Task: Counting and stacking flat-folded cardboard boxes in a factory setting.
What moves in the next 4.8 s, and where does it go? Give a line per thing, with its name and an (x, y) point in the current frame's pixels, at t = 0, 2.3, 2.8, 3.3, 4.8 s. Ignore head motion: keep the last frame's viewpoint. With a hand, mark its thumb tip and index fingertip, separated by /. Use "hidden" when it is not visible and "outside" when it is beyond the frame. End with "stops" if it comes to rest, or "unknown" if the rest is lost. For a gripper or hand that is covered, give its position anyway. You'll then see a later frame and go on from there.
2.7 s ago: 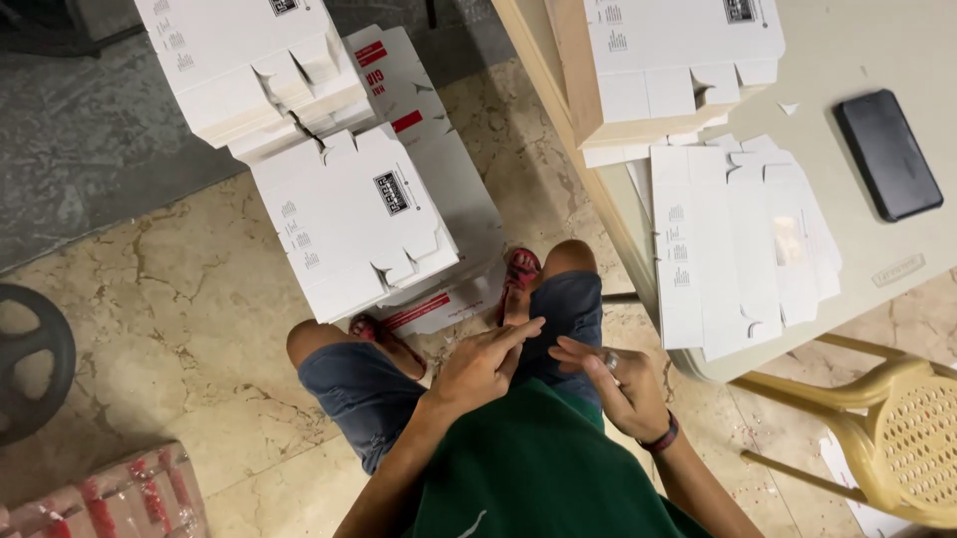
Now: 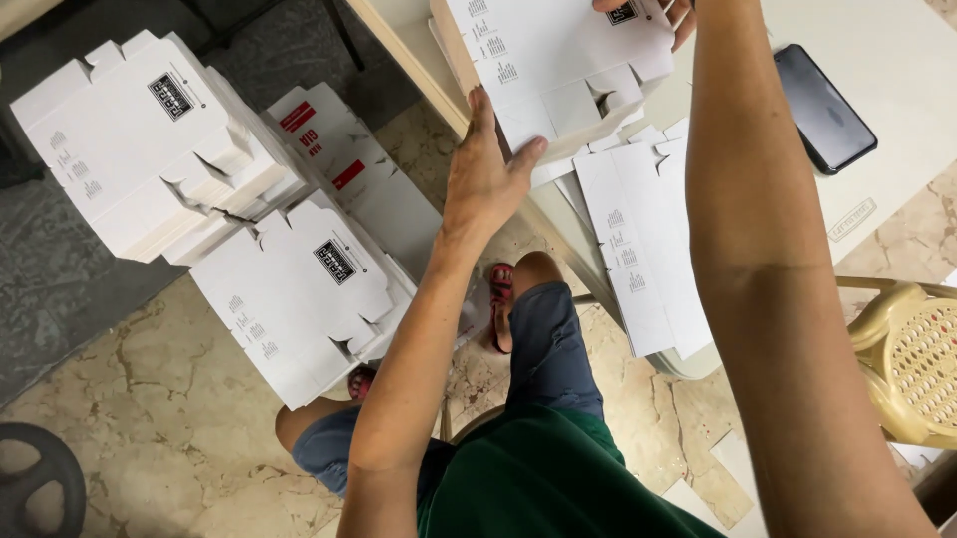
bundle of flat white cardboard boxes: (559, 54) (735, 251) (420, 443) (400, 504) (406, 512)
left hand: (542, 140)/(476, 91) (516, 325)/(499, 236) (414, 446)/(390, 459) (356, 518)/(342, 489) (284, 517)/(318, 508)

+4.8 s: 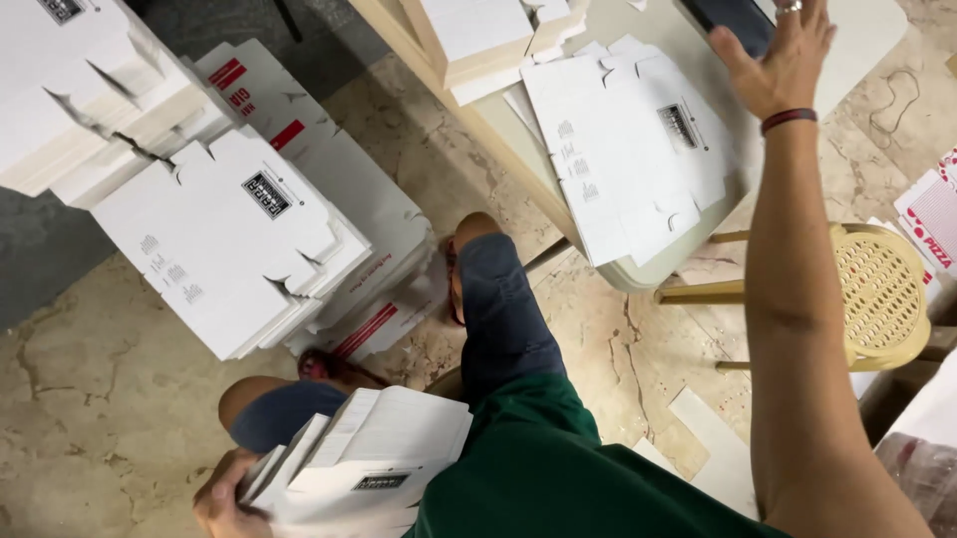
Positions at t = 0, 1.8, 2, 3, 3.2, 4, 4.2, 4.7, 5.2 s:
bundle of flat white cardboard boxes: (363, 460) (367, 458) (360, 469) outside outside outside stops
left hand: (221, 472)/(263, 465) (233, 480)/(268, 474) (198, 513)/(270, 486) outside outside outside stops

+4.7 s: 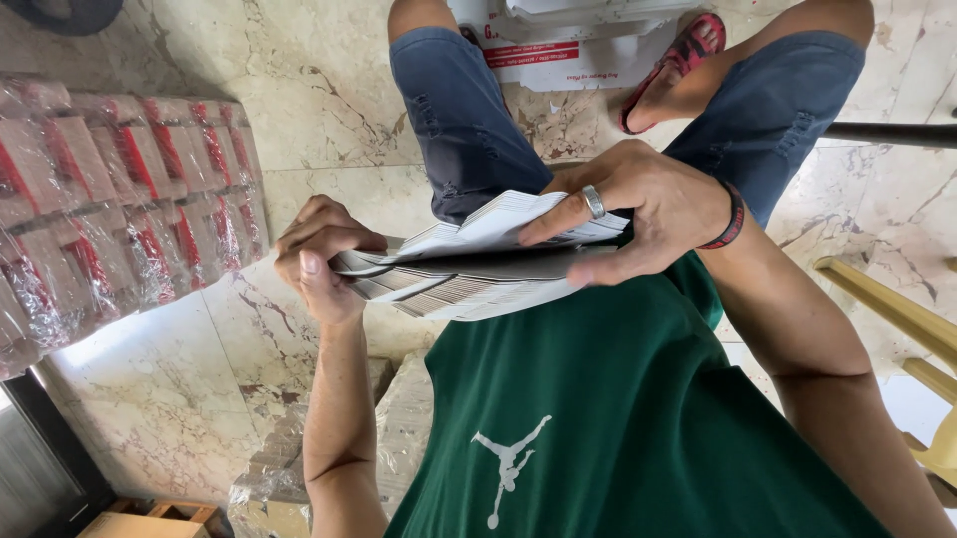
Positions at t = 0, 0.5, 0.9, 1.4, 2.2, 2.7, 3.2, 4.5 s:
bundle of flat white cardboard boxes: (476, 263) (476, 260) (473, 254) (461, 251) (455, 233) (453, 226) (455, 227) (461, 222)
left hand: (309, 246)/(380, 247) (309, 246)/(382, 246) (307, 250)/(382, 250) (303, 245)/(380, 247) (306, 220)/(368, 220) (307, 216)/(367, 216) (310, 225)/(369, 215) (299, 226)/(364, 219)
right hand: (571, 274)/(525, 239) (574, 284)/(524, 228) (560, 268)/(519, 223) (556, 231)/(525, 211) (550, 179)/(515, 183) (553, 169)/(519, 169) (542, 174)/(509, 170) (533, 235)/(493, 201)

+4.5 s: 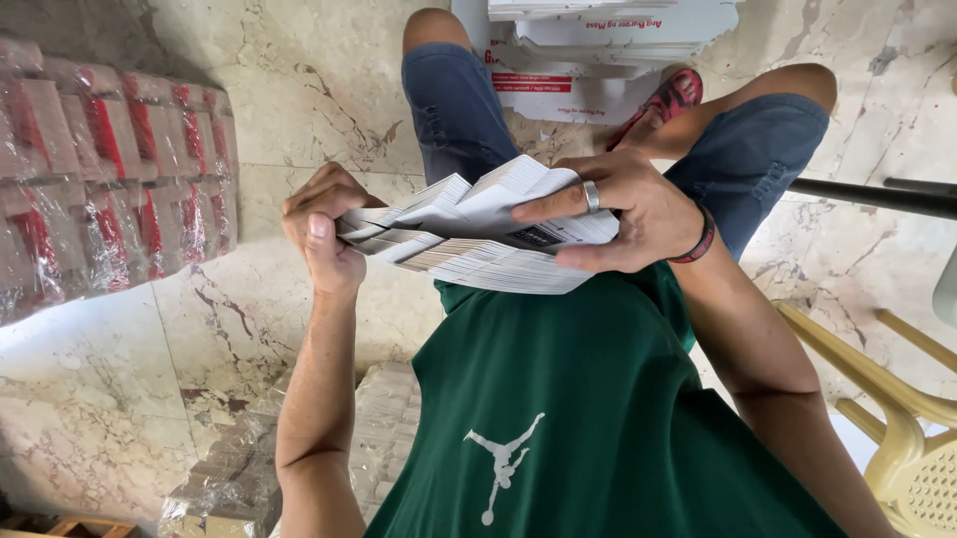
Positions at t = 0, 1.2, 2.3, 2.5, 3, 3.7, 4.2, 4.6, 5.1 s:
bundle of flat white cardboard boxes: (478, 232) (472, 230) (472, 219) (471, 217) (461, 218) (457, 229) stops
left hand: (316, 219)/(375, 221) (312, 204)/(378, 209) (312, 170)/(371, 187) (312, 168)/(371, 187) (309, 172)/(369, 186) (300, 195)/(364, 202) stops
right hand: (550, 251)/(517, 214) (547, 240)/(519, 205) (541, 214)/(517, 165) (543, 210)/(518, 164) (547, 206)/(519, 160) (535, 240)/(510, 192) (534, 233)/(513, 195) (534, 239)/(510, 200) (528, 226)/(511, 209)

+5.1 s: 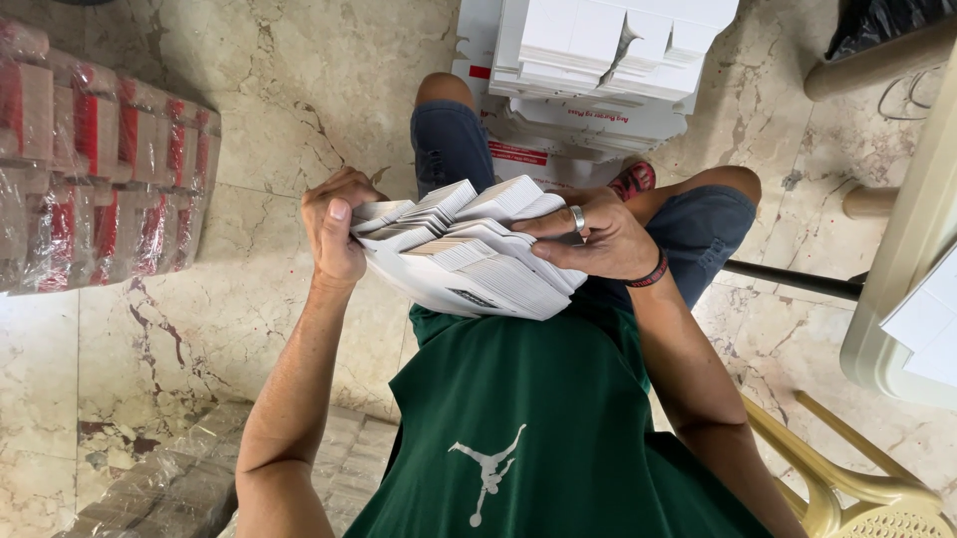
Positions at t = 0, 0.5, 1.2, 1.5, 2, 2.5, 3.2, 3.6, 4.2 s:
right hand: (530, 251)/(518, 234) (536, 222)/(507, 220) (525, 272)/(510, 219) (527, 270)/(510, 223) (531, 243)/(529, 207) (521, 282)/(506, 215) (523, 245)/(519, 208) (522, 280)/(501, 219) (525, 271)/(505, 223)

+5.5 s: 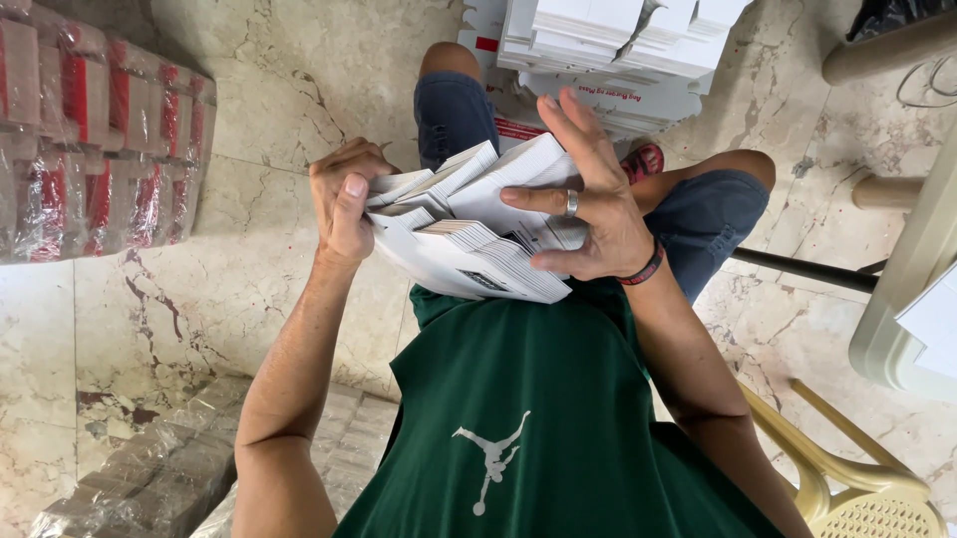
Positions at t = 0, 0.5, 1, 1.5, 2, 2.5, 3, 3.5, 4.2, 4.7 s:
right hand: (534, 250)/(505, 197) (526, 258)/(509, 201) (529, 256)/(508, 203) (520, 207)/(496, 204) (518, 263)/(498, 205) (519, 259)/(498, 210) (520, 250)/(498, 214) (518, 250)/(499, 217) (518, 275)/(495, 211) (514, 231)/(494, 213)

